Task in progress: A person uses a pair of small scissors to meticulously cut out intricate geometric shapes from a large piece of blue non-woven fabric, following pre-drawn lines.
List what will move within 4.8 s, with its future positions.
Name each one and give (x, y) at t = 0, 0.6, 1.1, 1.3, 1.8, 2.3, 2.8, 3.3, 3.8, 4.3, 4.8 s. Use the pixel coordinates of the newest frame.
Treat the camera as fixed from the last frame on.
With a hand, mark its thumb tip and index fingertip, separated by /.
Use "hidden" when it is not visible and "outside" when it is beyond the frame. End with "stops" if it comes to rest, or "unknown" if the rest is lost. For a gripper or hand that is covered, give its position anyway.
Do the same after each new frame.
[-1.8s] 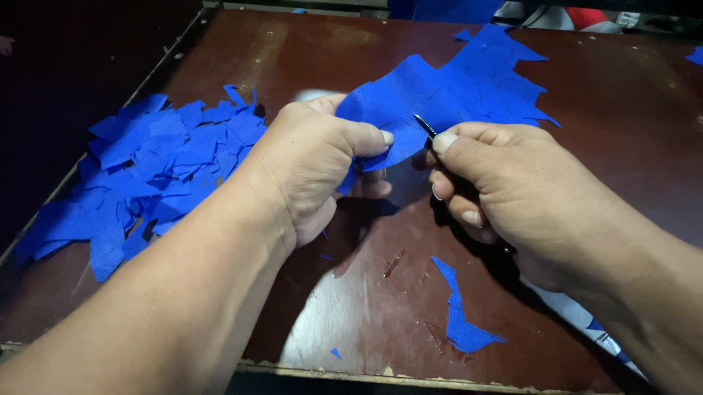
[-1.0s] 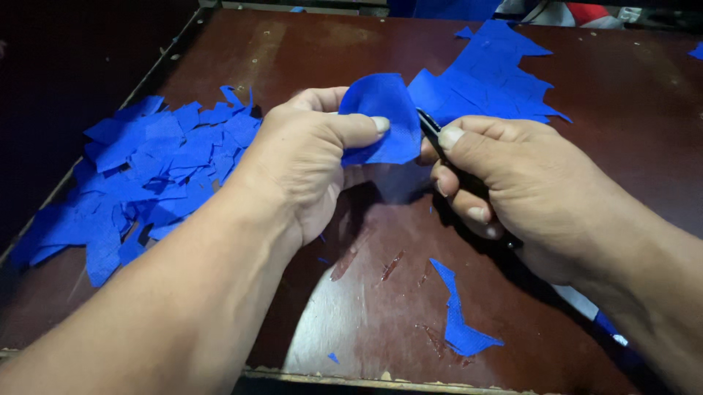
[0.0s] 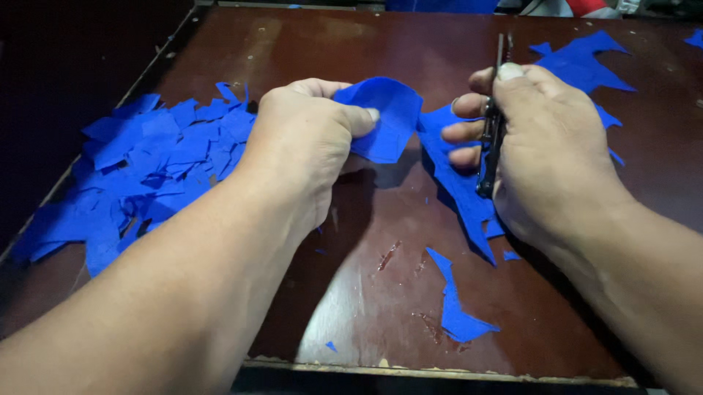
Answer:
black thread-snip scissors: (493, 123) (448, 157) (450, 150) (477, 135) (478, 132) (445, 160) (450, 161) (449, 157) (446, 154) stops
large blue fabric sheet: (549, 71) (513, 88) (547, 103) (601, 102) (565, 111) stops
small blue fabric piece: hidden hidden hidden hidden (399, 61) (373, 59) (368, 65) (366, 70) (360, 60) (364, 63) (366, 65)
left hand: (378, 114)/(367, 93) (374, 100)/(367, 92) (369, 126)/(361, 102) (389, 129)/(384, 87) (399, 96)/(375, 93) (389, 95)/(376, 94) (392, 95)/(367, 97) (391, 97)/(358, 94) (387, 86)/(358, 101) (390, 90)/(358, 104) (395, 93)/(377, 105)
right hand: (507, 68)/(477, 80) (427, 107)/(419, 148) (432, 123)/(422, 132) (440, 64)/(443, 92) (475, 50)/(451, 90) (432, 111)/(413, 142) (436, 115)/(424, 143) (440, 110)/(422, 162) (439, 107)/(421, 154) (430, 110)/(404, 135) (429, 111)/(407, 132)

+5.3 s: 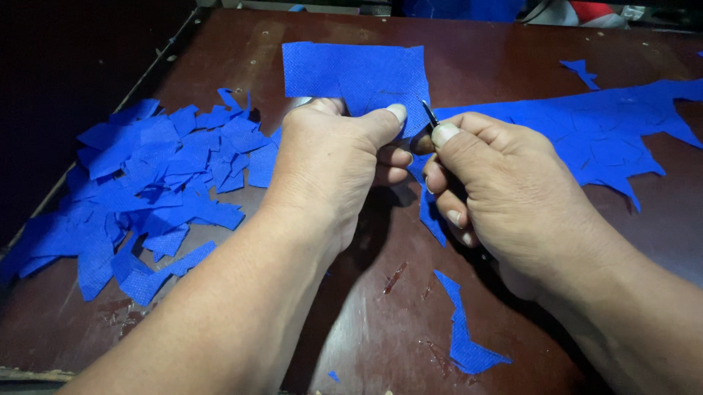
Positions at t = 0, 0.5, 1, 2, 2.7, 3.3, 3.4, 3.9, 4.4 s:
black thread-snip scissors: (449, 170) (452, 169) (451, 166) (470, 181) (464, 176) (453, 185) (452, 184) (444, 171) (444, 170)
small blue fabric piece: (373, 79) (382, 79) (384, 81) (358, 86) (402, 85) (399, 82) (403, 84) stops
left hand: (403, 107)/(385, 116) (412, 116)/(397, 122) (418, 115)/(391, 127) (394, 110)/(378, 120) (401, 96)/(395, 111) (391, 85)/(370, 108) (395, 88)/(378, 112) (402, 94)/(388, 113) (401, 105)/(395, 117)
right hand: (436, 129)/(429, 166) (438, 121)/(434, 173) (438, 123)/(434, 165) (449, 138)/(420, 153) (444, 125)/(410, 161) (432, 139)/(403, 167) (429, 134)/(403, 161) (427, 123)/(424, 177) (427, 126)/(426, 161)

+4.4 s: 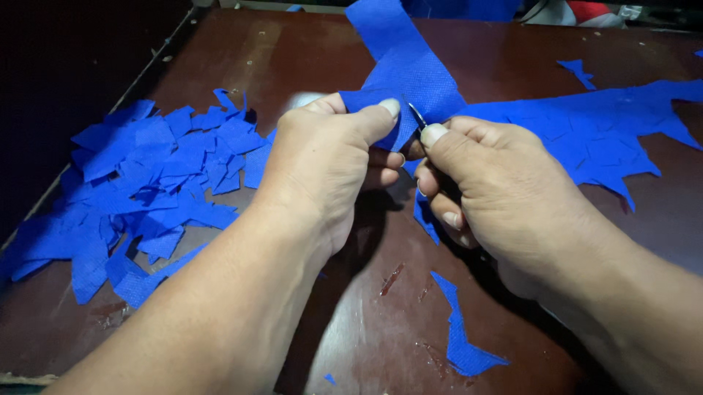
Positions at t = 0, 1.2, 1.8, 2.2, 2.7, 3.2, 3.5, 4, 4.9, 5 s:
black thread-snip scissors: (442, 170) (440, 171) (442, 174) (443, 172) (445, 171) (447, 173) (449, 171) (468, 176) (462, 171) (457, 170)
small blue fabric piece: (402, 88) (409, 87) (413, 86) (416, 89) (420, 91) (421, 96) (426, 98) (380, 96) (384, 108) (386, 108)
left hand: (398, 105)/(392, 117) (403, 115)/(391, 120) (408, 109)/(387, 124) (410, 108)/(391, 126) (413, 110)/(402, 132) (416, 111)/(393, 135) (421, 115)/(395, 141) (380, 110)/(376, 114) (390, 108)/(389, 120) (389, 109)/(380, 120)
right hand: (425, 126)/(423, 162) (426, 129)/(431, 183) (428, 127)/(428, 179) (430, 126)/(429, 180) (433, 127)/(431, 179) (435, 123)/(432, 176) (439, 122)/(437, 175) (455, 122)/(421, 142) (443, 120)/(419, 148) (436, 125)/(414, 154)

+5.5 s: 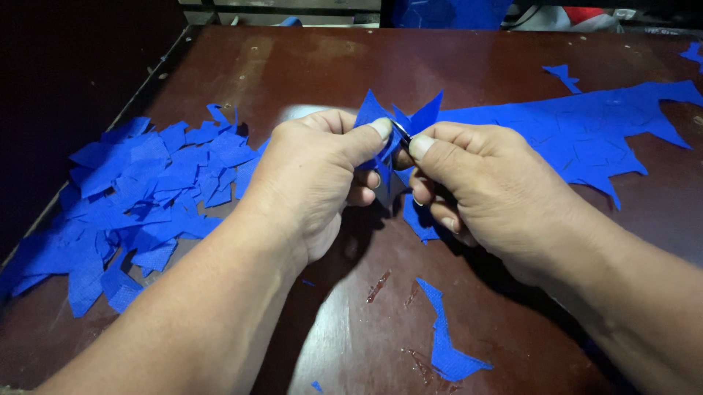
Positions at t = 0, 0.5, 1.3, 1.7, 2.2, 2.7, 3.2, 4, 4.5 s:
black thread-snip scissors: (433, 178) (435, 175) (433, 174) (434, 175) (440, 178) (437, 175) (448, 172) (483, 154) (451, 176)
small blue fabric piece: (377, 123) (381, 121) (386, 125) (391, 128) (388, 125) (394, 126) (398, 142) (408, 146) (360, 114)
left hand: (390, 124)/(374, 141) (388, 124)/(380, 135) (398, 129)/(388, 141) (394, 128)/(387, 145) (389, 124)/(384, 138) (402, 134)/(385, 147) (398, 147)/(394, 150) (414, 160)/(399, 152) (364, 115)/(352, 117)
right hand: (415, 141)/(415, 179) (418, 140)/(415, 172) (418, 139)/(417, 176) (420, 139)/(420, 174) (421, 132)/(425, 178) (419, 134)/(420, 172) (433, 129)/(415, 149) (438, 136)/(461, 126) (428, 129)/(396, 148)

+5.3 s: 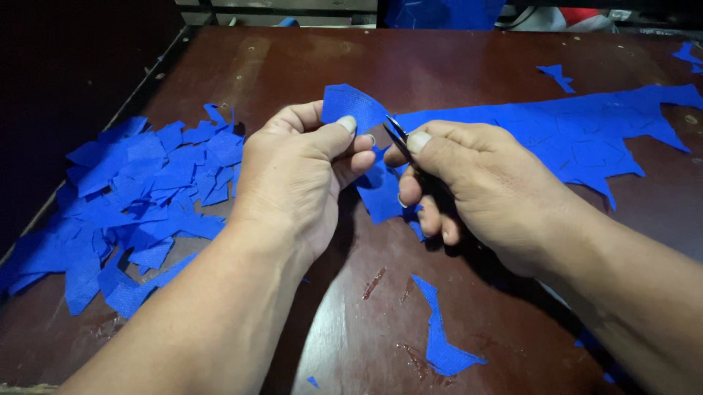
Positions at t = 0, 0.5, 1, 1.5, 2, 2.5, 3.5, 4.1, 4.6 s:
small blue fabric piece: (350, 110) (369, 118) (368, 117) (365, 116) (370, 118) (369, 117) (371, 111) stops
left hand: (354, 119)/(341, 111) (379, 133)/(372, 121) (376, 133)/(362, 121) (372, 135)/(370, 125) (377, 135)/(368, 129) (380, 132)/(368, 128) (375, 130)/(359, 129) (380, 133)/(363, 128) (369, 121)/(362, 125)
right hand: (409, 132)/(385, 162) (413, 132)/(401, 163) (415, 131)/(397, 160) (410, 136)/(393, 160) (410, 139)/(396, 164) (408, 138)/(395, 161) (414, 138)/(405, 169) (412, 134)/(398, 164) (408, 139)/(389, 165)

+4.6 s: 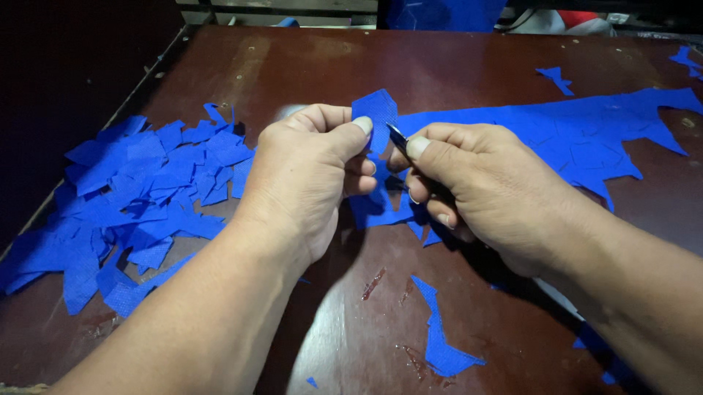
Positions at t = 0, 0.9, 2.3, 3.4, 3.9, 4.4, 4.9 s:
small blue fabric piece: (376, 114) (379, 114) (379, 124) (383, 115) (397, 119) stops
left hand: (370, 121)/(363, 125) (371, 119)/(366, 116) (377, 138)/(365, 118) (383, 127)/(371, 127) (404, 126)/(378, 135) (404, 126)/(381, 138) (408, 129)/(390, 145)
right hand: (408, 140)/(389, 166) (407, 141)/(389, 171) (415, 137)/(416, 185) (416, 133)/(405, 173) (419, 131)/(416, 177) (423, 126)/(418, 172) (423, 129)/(419, 163)

